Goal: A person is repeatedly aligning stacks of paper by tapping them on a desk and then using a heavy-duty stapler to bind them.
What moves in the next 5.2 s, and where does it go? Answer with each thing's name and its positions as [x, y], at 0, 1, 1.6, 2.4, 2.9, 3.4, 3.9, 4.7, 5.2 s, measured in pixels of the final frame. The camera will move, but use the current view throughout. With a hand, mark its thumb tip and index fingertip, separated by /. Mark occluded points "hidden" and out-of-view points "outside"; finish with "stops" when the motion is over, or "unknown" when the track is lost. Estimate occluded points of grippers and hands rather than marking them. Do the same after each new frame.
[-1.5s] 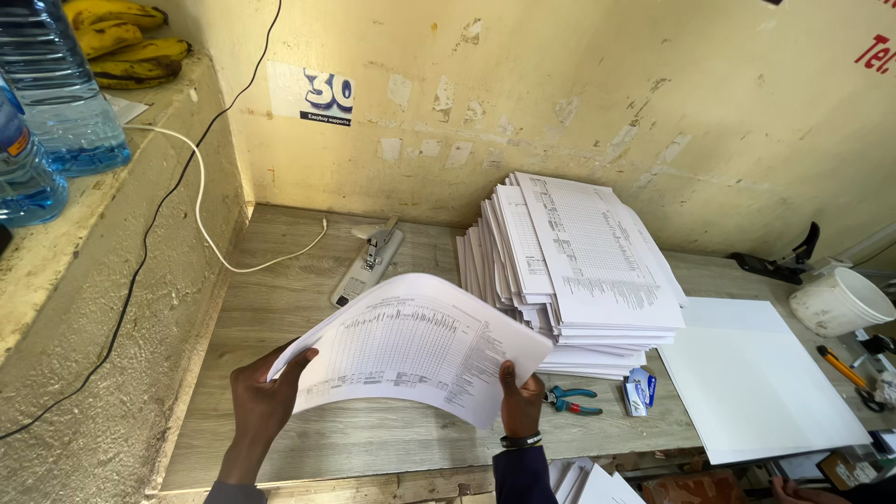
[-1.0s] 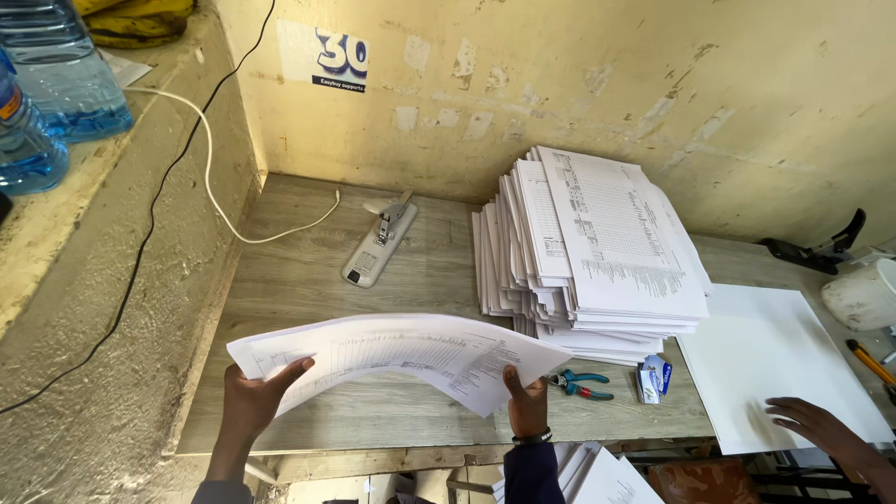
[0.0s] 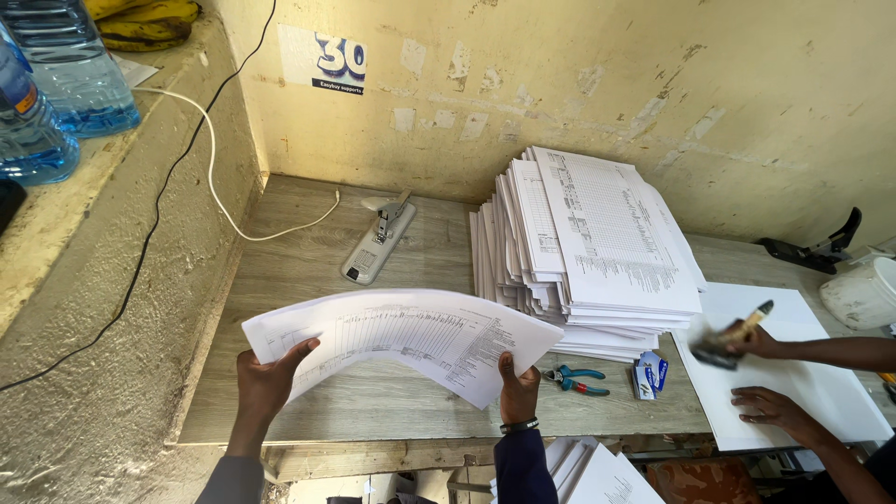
sheaf of printed paper forms: [403, 333] [406, 336] [414, 332] [391, 363] [415, 317] [398, 335] [413, 320] [401, 343] [436, 345]
left hand: [318, 350]/[308, 347] [320, 362]/[313, 357] [324, 356]/[320, 354] [299, 379]/[246, 374] [310, 356]/[304, 360] [311, 350]/[303, 345] [313, 333]/[305, 329] [355, 328]/[367, 325] [419, 343]/[426, 341]
right hand: [507, 359]/[502, 349] [496, 365]/[496, 350] [498, 364]/[498, 349] [507, 378]/[503, 370] [520, 364]/[515, 359] [506, 369]/[501, 376] [515, 353]/[517, 343] [493, 372]/[489, 370] [500, 389]/[498, 393]

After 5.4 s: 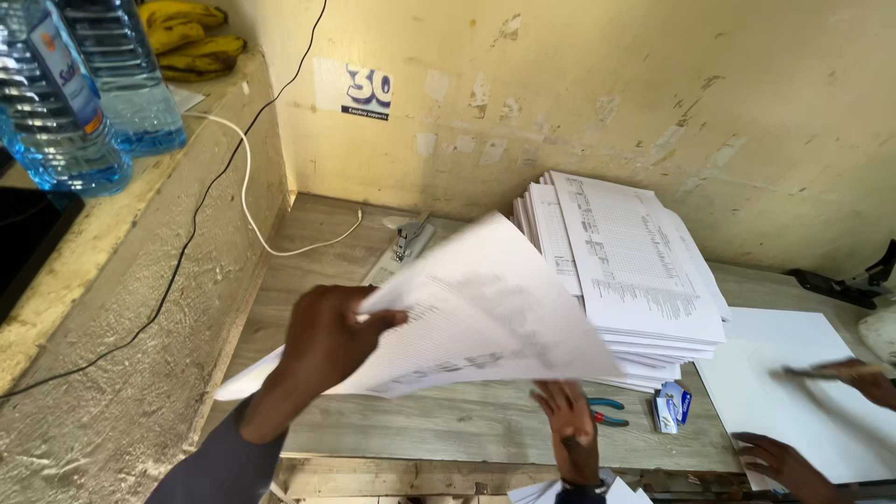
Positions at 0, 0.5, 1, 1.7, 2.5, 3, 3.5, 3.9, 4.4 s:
sheaf of printed paper forms: [455, 322] [433, 312] [450, 345] [426, 333] [422, 335] [419, 334] [430, 347] [416, 311] [401, 344]
left hand: [408, 322]/[394, 327] [356, 329]/[339, 363] [367, 360]/[363, 350] [361, 376]/[357, 372] [359, 377]/[354, 373] [360, 303]/[359, 281] [443, 301]/[449, 297] [388, 277]/[364, 247] [310, 341]/[282, 364]
right hand: [570, 435]/[568, 379] [510, 377]/[507, 398] [484, 381]/[492, 411] [475, 392]/[469, 407] [464, 392]/[458, 388] [463, 391]/[456, 383] [459, 388]/[448, 383] [535, 412]/[518, 388] [512, 378]/[505, 374]

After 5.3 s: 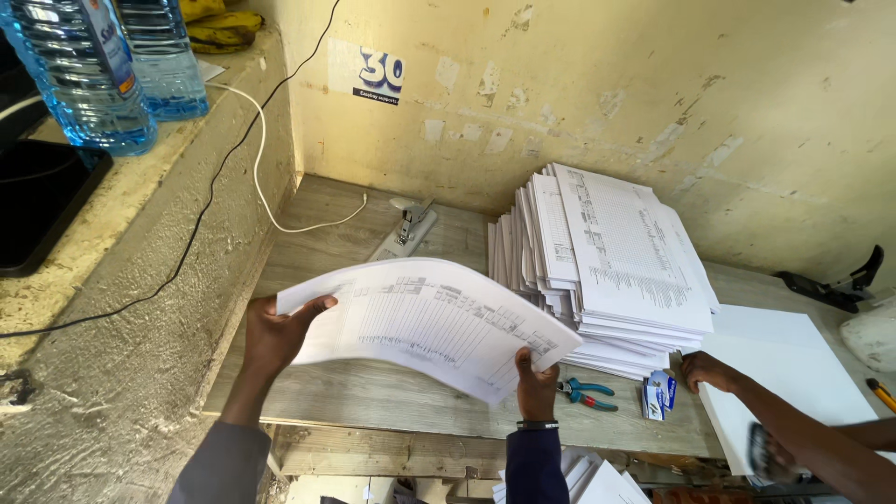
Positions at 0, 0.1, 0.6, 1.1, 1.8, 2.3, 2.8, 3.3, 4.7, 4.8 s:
sheaf of printed paper forms: [427, 319] [419, 311] [413, 338] [414, 327] [418, 329] [427, 291] [411, 326] [418, 297] [401, 321] [403, 315]
left hand: [335, 309]/[324, 315] [330, 307]/[301, 327] [329, 340]/[305, 344] [330, 321]/[324, 320] [331, 340]/[295, 350] [335, 304]/[325, 300] [327, 334]/[314, 331] [330, 308]/[319, 315] [294, 334]/[267, 320] [278, 339]/[217, 335]
right hand: [525, 355]/[523, 344] [533, 350]/[533, 341] [507, 370]/[513, 350] [506, 356]/[509, 345] [486, 368]/[489, 359] [506, 340]/[503, 342] [491, 359]/[494, 349] [513, 336]/[518, 323] [405, 300]/[400, 299] [429, 288]/[424, 281]

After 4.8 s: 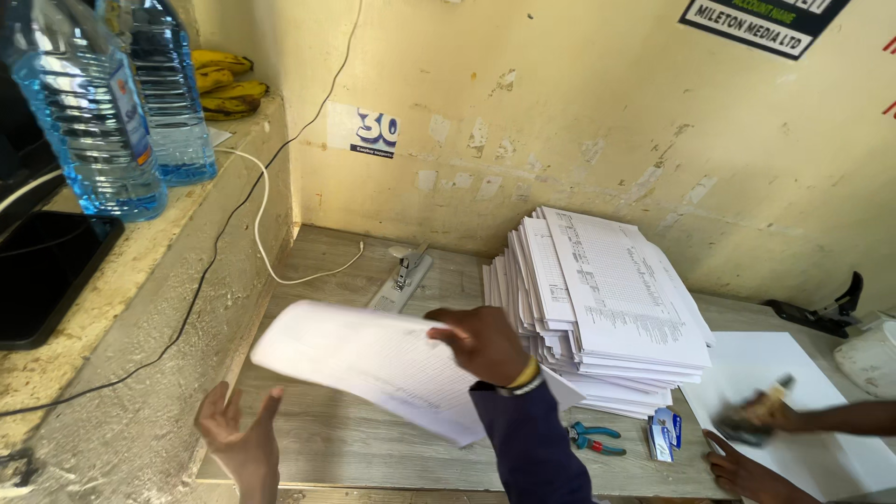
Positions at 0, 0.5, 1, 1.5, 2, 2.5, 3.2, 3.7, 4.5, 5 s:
sheaf of printed paper forms: [406, 367] [422, 371] [435, 354] [434, 348] [424, 348] [428, 344] [430, 343] [431, 355] [448, 350] [439, 374]
left hand: [279, 397]/[215, 397] [364, 372]/[362, 377] [377, 386]/[371, 402] [381, 354]/[376, 359] [371, 361]/[365, 357] [371, 311]/[367, 296] [472, 309]/[469, 275] [463, 298]/[470, 291] [441, 327]/[448, 333] [368, 342]/[335, 369]
right hand: [431, 338]/[425, 332] [497, 381]/[489, 384] [483, 395]/[476, 396] [483, 387]/[479, 402] [470, 394]/[466, 397] [470, 397]/[466, 405] [469, 391]/[462, 387] [466, 391]/[461, 394] [498, 414]/[494, 416] [540, 409]/[541, 393]

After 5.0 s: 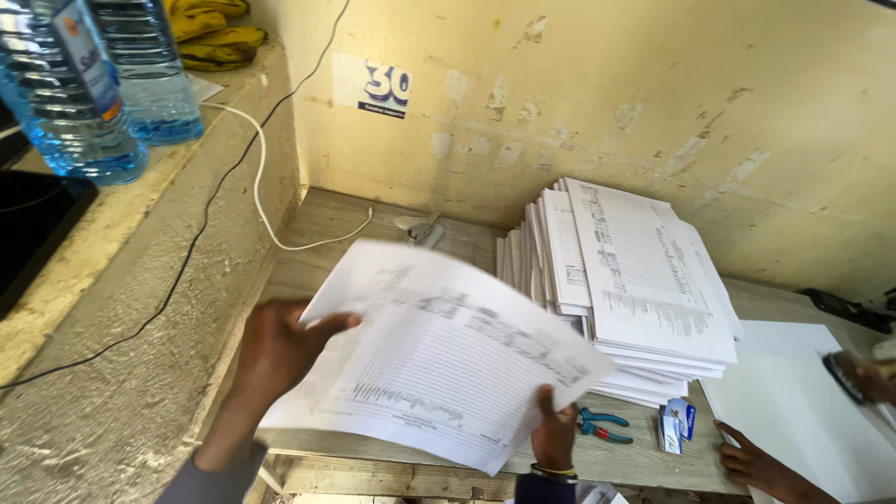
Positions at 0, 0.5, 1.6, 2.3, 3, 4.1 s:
sheaf of printed paper forms: [441, 357] [413, 347] [424, 359] [399, 361] [405, 341] [456, 315]
left hand: [361, 325]/[326, 350] [315, 359]/[291, 371] [328, 380]/[319, 382] [321, 368]/[314, 365] [332, 379]/[323, 343] [381, 330]/[365, 360]
right hand: [547, 396]/[550, 378] [527, 379]/[524, 371] [498, 394]/[501, 382] [468, 361]/[478, 354] [504, 361]/[500, 360] [512, 371]/[505, 383]

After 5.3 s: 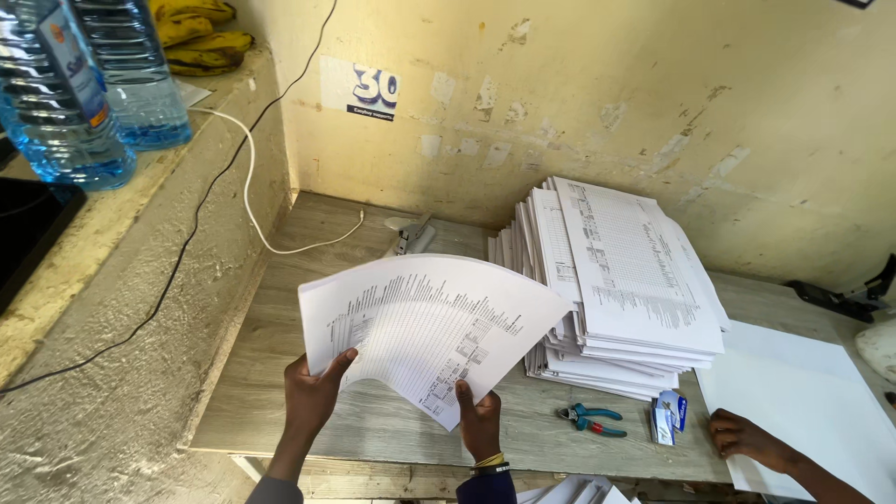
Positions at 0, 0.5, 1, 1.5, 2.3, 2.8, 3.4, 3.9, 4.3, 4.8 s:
sheaf of printed paper forms: [417, 329] [409, 330] [407, 341] [412, 340] [417, 358] [412, 356] [397, 355] [396, 342] [427, 318] [435, 331]
left hand: [355, 360]/[349, 356] [349, 289]/[350, 291] [432, 299]/[446, 294] [366, 310]/[324, 314] [333, 363]/[322, 363] [324, 360]/[316, 353] [310, 366]/[306, 366] [274, 351]/[189, 348] [376, 335]/[366, 350] [376, 364]/[367, 355]
right hand: [459, 390]/[451, 390] [456, 391]/[451, 375] [455, 390]/[447, 384] [539, 399]/[530, 374] [506, 394]/[516, 376] [505, 386]/[512, 377] [513, 342]/[521, 340] [404, 321]/[399, 316] [521, 337]/[513, 350] [495, 381]/[488, 372]

